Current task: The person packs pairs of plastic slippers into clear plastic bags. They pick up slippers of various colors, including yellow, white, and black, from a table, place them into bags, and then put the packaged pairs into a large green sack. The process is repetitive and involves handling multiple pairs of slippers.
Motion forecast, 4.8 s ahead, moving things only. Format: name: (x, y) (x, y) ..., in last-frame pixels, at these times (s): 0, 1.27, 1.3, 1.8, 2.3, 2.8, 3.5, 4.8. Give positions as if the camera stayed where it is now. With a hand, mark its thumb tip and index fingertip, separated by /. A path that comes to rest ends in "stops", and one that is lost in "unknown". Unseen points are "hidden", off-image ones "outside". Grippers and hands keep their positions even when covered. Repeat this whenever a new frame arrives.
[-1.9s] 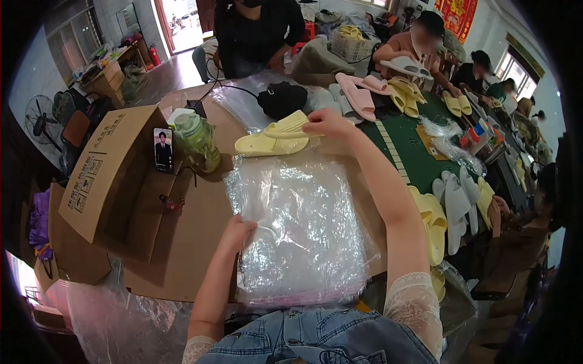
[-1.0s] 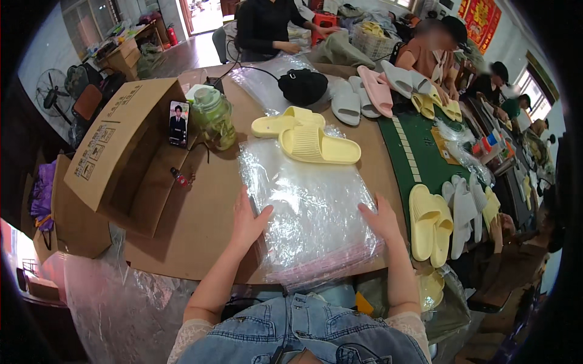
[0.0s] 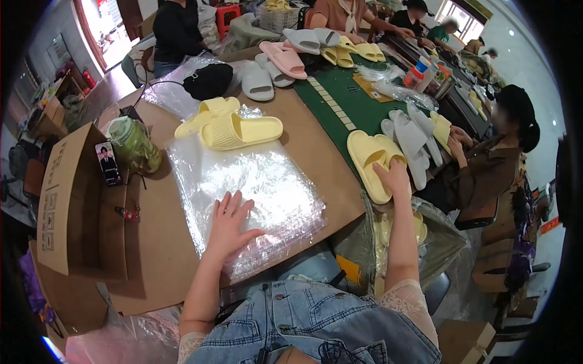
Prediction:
pair of yellow slippers: (376, 162) (342, 233) (337, 238) (310, 242) (253, 211) (252, 196) (242, 198) (405, 215)
clear plastic bag: hidden (236, 210) (236, 212) (241, 214) (252, 227) (255, 216) (242, 209) (406, 219)
left hand: (261, 233)/(250, 202) (247, 229)/(246, 219) (250, 226)/(249, 218) (271, 210)/(270, 205) (318, 250)/(321, 241) (277, 241)/(268, 218) (251, 223)/(222, 190) (233, 224)/(218, 198)
right hand: (379, 164)/(393, 163) (352, 217)/(344, 210) (346, 222)/(338, 214) (311, 231)/(325, 230) (260, 212)/(272, 208) (289, 244)/(283, 221) (259, 203)/(279, 197) (418, 226)/(424, 226)

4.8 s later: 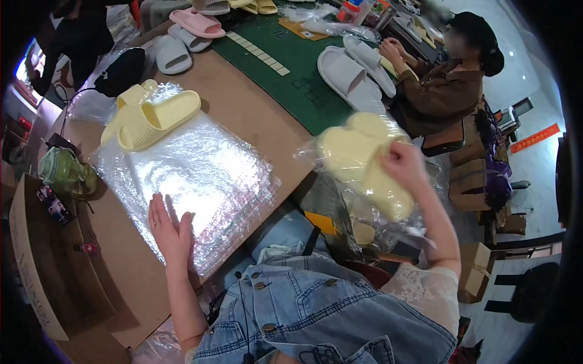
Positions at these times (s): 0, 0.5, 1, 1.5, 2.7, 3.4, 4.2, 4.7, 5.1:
pair of yellow slippers: (369, 162) (367, 169) (369, 167) (361, 186) stops
clear plastic bag: (372, 173) (371, 178) (370, 174) (364, 194) stops
pair of light gray slippers: (349, 80) (349, 80) (349, 80) (346, 77) (261, 97) (272, 112) (273, 102) (289, 134) (299, 136)
right hand: (384, 163)/(392, 161) (338, 190)/(340, 186) (327, 177)/(328, 175) (357, 87)/(370, 75) (283, 95)/(279, 82) (286, 102)/(289, 90) (279, 92)/(284, 85) (298, 124)/(304, 116) (314, 128)/(318, 121)

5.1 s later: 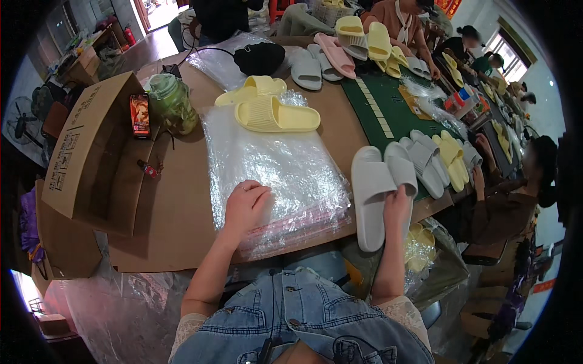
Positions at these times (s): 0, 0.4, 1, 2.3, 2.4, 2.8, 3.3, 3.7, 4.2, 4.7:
pair of light gray slippers: (383, 193) (339, 237) (312, 219) (292, 171) (293, 172) (291, 179) (288, 177) (288, 180) (310, 188) (318, 178)
clear plastic bag: (275, 184) (274, 188) (289, 197) (296, 184) (297, 185) (293, 185) (288, 181) (289, 183) (311, 195) (323, 187)
left hand: (269, 196)/(269, 190) (282, 188)/(282, 183) (300, 192)/(301, 182) (298, 235)/(298, 211) (290, 223)/(288, 196) (277, 227)/(274, 192) (268, 210)/(267, 194) (268, 206)/(265, 196) (257, 199)/(254, 191) (258, 202)/(257, 191)
right hand: (392, 193)/(397, 190) (357, 232)/(357, 218) (321, 205)/(328, 201) (301, 228)/(303, 203) (314, 255)/(311, 232) (312, 195)/(317, 192) (286, 176)/(299, 176) (287, 172)/(300, 169) (308, 193)/(316, 189) (314, 183)/(322, 180)

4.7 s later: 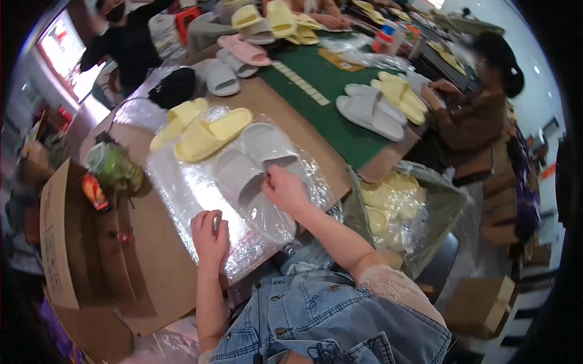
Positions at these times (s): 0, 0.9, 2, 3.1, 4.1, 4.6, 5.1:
pair of light gray slippers: (262, 177) (424, 236) hidden (408, 223) stops
clear plastic bag: (271, 184) (424, 245) hidden (408, 228) stops
pair of light gray slippers: (371, 111) (371, 111) (367, 108) (335, 166) (279, 250) (278, 213) (240, 202)
left hand: (223, 223)/(217, 215) (220, 226)/(217, 216) (223, 226)/(219, 216) (237, 227)/(231, 216) (224, 214)/(225, 210) (226, 212)/(226, 208) (270, 234)/(272, 228)
right hand: (266, 182)/(272, 176) (432, 226)/(433, 231) (376, 109)/(385, 99) (342, 163)/(354, 168) (295, 241)/(278, 231) (279, 210)/(287, 203) (246, 198)/(256, 194)

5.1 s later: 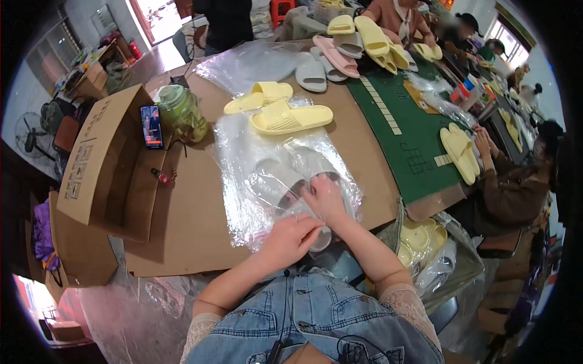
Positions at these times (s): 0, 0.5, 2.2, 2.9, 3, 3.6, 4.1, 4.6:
pair of light gray slippers: (296, 191) (333, 190) (305, 171) stops
clear plastic bag: (296, 191) (326, 185) (305, 180) stops
left hand: (317, 230)/(321, 225) (302, 260)/(311, 254) (302, 241)/(301, 238) (303, 247)/(300, 240) (303, 246)/(300, 240) (216, 172)/(218, 169) (176, 138)/(162, 139) (164, 132)/(150, 136)
right hand: (303, 190)/(312, 190) (341, 210)/(351, 197) (349, 271)/(339, 263) (305, 172)/(320, 169) stops

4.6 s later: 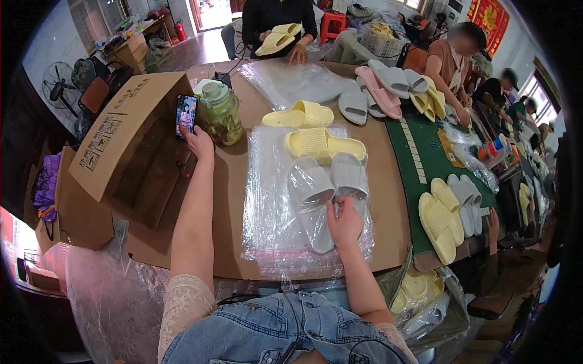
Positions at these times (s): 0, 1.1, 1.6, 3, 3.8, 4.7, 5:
pair of light gray slippers: (328, 198) (327, 198) (327, 200) (455, 316) (418, 314) (442, 313) (442, 313)
clear plastic bag: (325, 209) (324, 209) (326, 217) (452, 325) (412, 319) (441, 317) (441, 317)
left hand: (195, 125)/(180, 126) (197, 123)/(182, 117) (292, 203)/(288, 179) (288, 214)/(287, 192) (287, 216)/(286, 193) (289, 220)/(287, 197) (294, 221)/(291, 198)
right hand: (329, 203)/(340, 203) (329, 203)/(341, 203) (328, 203)/(340, 200) (452, 312)/(456, 313) (409, 316)/(413, 314) (443, 239)/(445, 239) (438, 214)/(444, 208)

